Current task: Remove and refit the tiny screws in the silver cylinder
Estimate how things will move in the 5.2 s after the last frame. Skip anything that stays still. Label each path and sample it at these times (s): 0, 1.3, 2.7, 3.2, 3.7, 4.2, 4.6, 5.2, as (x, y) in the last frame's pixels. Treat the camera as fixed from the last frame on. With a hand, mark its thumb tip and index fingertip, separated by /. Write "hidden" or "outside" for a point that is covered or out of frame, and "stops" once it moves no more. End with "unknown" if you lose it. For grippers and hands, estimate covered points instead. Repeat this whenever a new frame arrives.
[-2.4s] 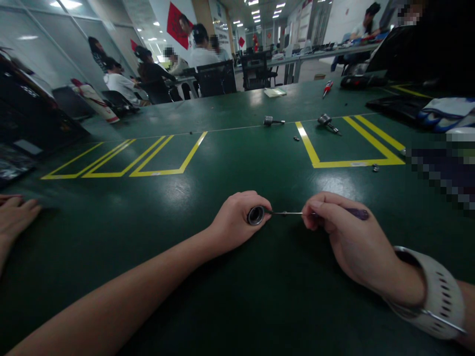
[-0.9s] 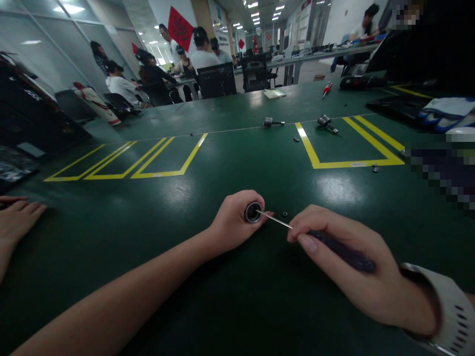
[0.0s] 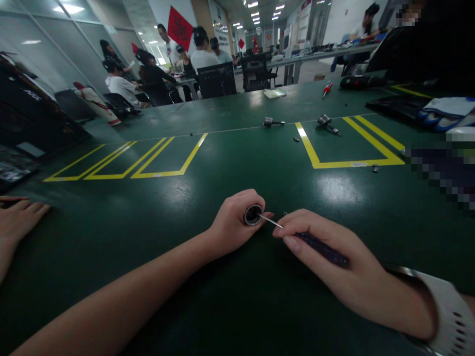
silver metal cylinder: (253, 215) (254, 211) (244, 200) (218, 180) (229, 190) (263, 223) (264, 225) (267, 233)
purple-handled screwdriver: (306, 239) (303, 222) (309, 206) (264, 245) (347, 268) (350, 226) stops
tiny dark screw: (286, 213) (286, 213) (286, 213) (286, 213) (286, 213) (286, 213) (314, 276) (306, 265)
left hand: (270, 214)/(261, 217) (255, 206)/(256, 211) (253, 201)/(248, 198) (233, 177)/(225, 177) (249, 188)/(242, 181) (267, 238)/(267, 208) (269, 239)/(269, 207) (272, 246)/(273, 214)
right hand: (290, 241)/(276, 241) (290, 220)/(282, 225) (295, 207)/(288, 203) (272, 254)/(247, 253) (327, 270)/(301, 253) (330, 224)/(330, 239) (327, 232)/(334, 254) (339, 214)/(337, 238)

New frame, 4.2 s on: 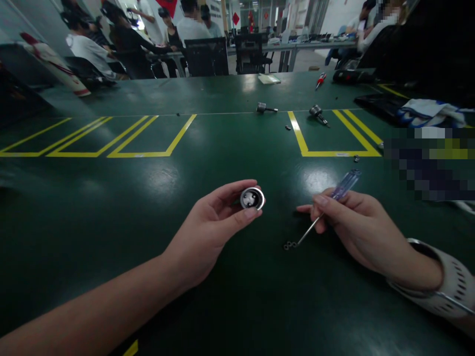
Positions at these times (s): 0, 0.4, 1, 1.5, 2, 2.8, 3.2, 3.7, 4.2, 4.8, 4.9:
silver metal cylinder: (252, 200) (254, 202) (256, 210) (260, 217) (259, 224) (255, 215) (255, 214) (263, 221) (259, 221) stops
purple-handled screwdriver: (331, 202) (331, 205) (332, 202) (337, 259) (324, 284) (332, 215) (348, 261) (327, 279) (326, 296) (336, 270) (327, 282)
tiny dark screw: (295, 244) (296, 244) (291, 234) hidden hidden hidden hidden hidden hidden hidden hidden
tiny dark screw: (289, 243) (289, 243) (289, 243) (289, 243) (289, 243) (288, 243) (280, 230) hidden hidden hidden hidden
left hand: (255, 213)/(257, 186) (257, 214)/(258, 185) (259, 221)/(262, 192) (268, 226)/(269, 200) (266, 224)/(270, 209) (259, 220)/(258, 200) (261, 222)/(262, 199) (267, 233)/(271, 206) (264, 225)/(272, 208) (263, 221)/(270, 206) (262, 221)/(269, 206)
right hand: (313, 200)/(312, 215) (310, 208)/(314, 228) (323, 190)/(319, 212) (306, 253)/(287, 239) (304, 273)/(282, 260) (311, 216)/(309, 230) (318, 252)/(306, 259) (301, 273)/(284, 262) (296, 281)/(282, 275) (305, 265)/(288, 255) (301, 269)/(281, 258)

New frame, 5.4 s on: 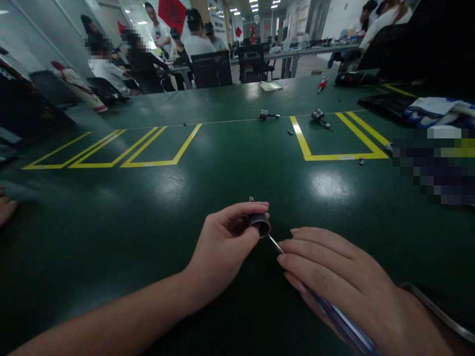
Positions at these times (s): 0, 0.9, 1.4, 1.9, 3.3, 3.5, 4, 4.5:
silver metal cylinder: (259, 224) (261, 226) (259, 224) (261, 225) (262, 230) (261, 228) (257, 215) (261, 216)
purple-handled screwdriver: (321, 301) (319, 302) (321, 302) (319, 300) (316, 306) (318, 305) (334, 220) (336, 255)
left hand: (264, 228)/(271, 210) (264, 230)/(273, 211) (266, 226)/(272, 210) (267, 228)/(271, 210) (270, 230)/(273, 213) (269, 228)/(272, 211) (264, 226)/(259, 202) (263, 224)/(259, 202)
right hand: (297, 283)/(277, 272) (304, 287)/(279, 279) (305, 285)/(279, 275) (305, 283)/(277, 269) (305, 290)/(276, 271) (304, 287)/(277, 274) (312, 219)/(310, 236) (308, 249)/(304, 262)

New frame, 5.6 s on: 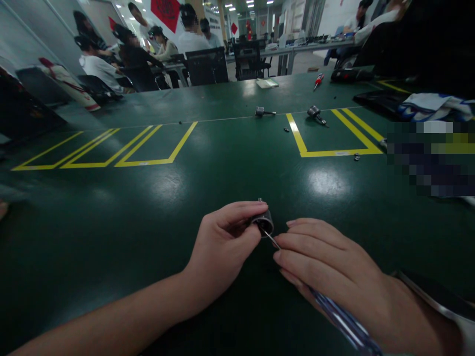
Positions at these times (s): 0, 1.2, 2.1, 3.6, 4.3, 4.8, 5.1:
silver metal cylinder: (263, 222) (235, 172) (233, 183) (233, 184) (233, 182) (234, 184) (236, 186)
purple-handled screwdriver: (313, 293) (296, 173) (273, 192) (273, 181) (285, 182) (271, 193) (271, 196)
left hand: (261, 225)/(273, 210) (247, 182)/(239, 168) (249, 186)/(240, 187) (246, 183)/(237, 186) (244, 182)/(237, 185) (245, 183)/(239, 187) (247, 184)/(240, 189)
right hand: (293, 276)/(276, 278) (276, 175)/(268, 175) (258, 192)/(254, 196) (271, 176)/(269, 182) (273, 179)/(272, 185) (260, 196)/(253, 198) (257, 198)/(251, 202)

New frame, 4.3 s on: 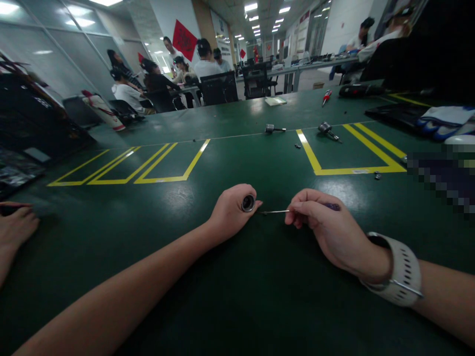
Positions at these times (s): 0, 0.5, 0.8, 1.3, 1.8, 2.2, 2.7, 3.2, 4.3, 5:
purple-handled screwdriver: (306, 209) (292, 222) (291, 225) (293, 220) (296, 215) (288, 206) (292, 207) (295, 206) (307, 204) (290, 222)
right hand: (292, 204)/(291, 211) (280, 225)/(272, 227) (276, 226)/(270, 230) (279, 220)/(273, 226) (281, 211)/(276, 217) (287, 200)/(283, 208) (284, 204)/(280, 210) (288, 202)/(285, 210) (296, 199)/(294, 209) (275, 228)/(266, 229)

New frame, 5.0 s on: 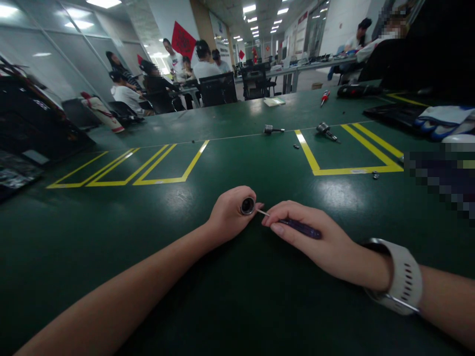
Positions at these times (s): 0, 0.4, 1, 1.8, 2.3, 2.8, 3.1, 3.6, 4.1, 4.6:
silver metal cylinder: (247, 206) (248, 208) (250, 209) (249, 209) (248, 210) (249, 209) (247, 206) (246, 204) (239, 189) (233, 183)
purple-handled screwdriver: (288, 222) (288, 226) (292, 220) (292, 209) (293, 213) (292, 207) (299, 205) (305, 202) (287, 200) (264, 256)
tiny dark screw: hidden hidden hidden hidden hidden hidden (255, 210) (261, 217) (261, 217) hidden
left hand: (260, 205)/(252, 209) (261, 206)/(253, 210) (259, 206)/(254, 211) (258, 204)/(254, 211) (256, 205)/(253, 213) (256, 205)/(253, 211) (253, 202)/(251, 207) (254, 201)/(250, 204) (249, 187)/(244, 186) (246, 181)/(238, 179)
right hand: (273, 229)/(264, 230) (275, 231)/(266, 233) (277, 221)/(269, 229) (280, 207)/(273, 215) (277, 214)/(269, 220) (285, 204)/(280, 212) (290, 201)/(289, 211) (292, 197)/(290, 207) (277, 204)/(272, 198) (269, 272)/(251, 267)

